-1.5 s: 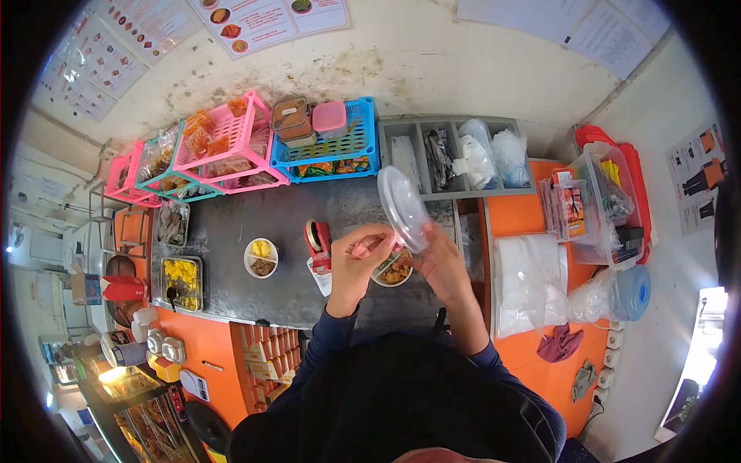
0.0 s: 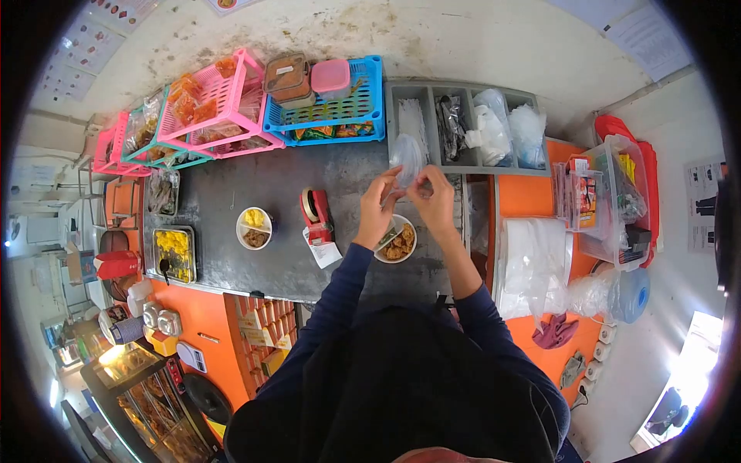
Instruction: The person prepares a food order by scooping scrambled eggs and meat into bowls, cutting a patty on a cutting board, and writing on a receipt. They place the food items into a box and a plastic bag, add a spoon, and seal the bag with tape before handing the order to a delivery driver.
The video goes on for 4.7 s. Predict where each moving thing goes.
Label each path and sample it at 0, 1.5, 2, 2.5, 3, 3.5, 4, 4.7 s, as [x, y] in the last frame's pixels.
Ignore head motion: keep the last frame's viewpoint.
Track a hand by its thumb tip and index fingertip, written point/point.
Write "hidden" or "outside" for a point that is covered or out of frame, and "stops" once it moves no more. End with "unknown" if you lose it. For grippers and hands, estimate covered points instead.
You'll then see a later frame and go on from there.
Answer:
clear round plastic lid: [404, 163] [383, 234] [387, 237] stops
clear round plastic lids: [408, 160] [416, 110] [416, 110] [431, 117] [398, 181] [414, 252] [387, 252] [378, 189]
left hand: [401, 191]/[394, 178] [365, 231]/[361, 223] [365, 220]/[369, 219] [415, 235]/[412, 219] [385, 227]/[387, 212] [400, 284]/[398, 273] [396, 279]/[398, 276] [389, 222]/[388, 212]
right hand: [411, 184]/[419, 180] [387, 217]/[389, 197] [385, 220]/[379, 203] [427, 107]/[439, 103] [412, 190]/[419, 195] [426, 252]/[430, 259] [391, 273]/[401, 258] [410, 195]/[410, 189]

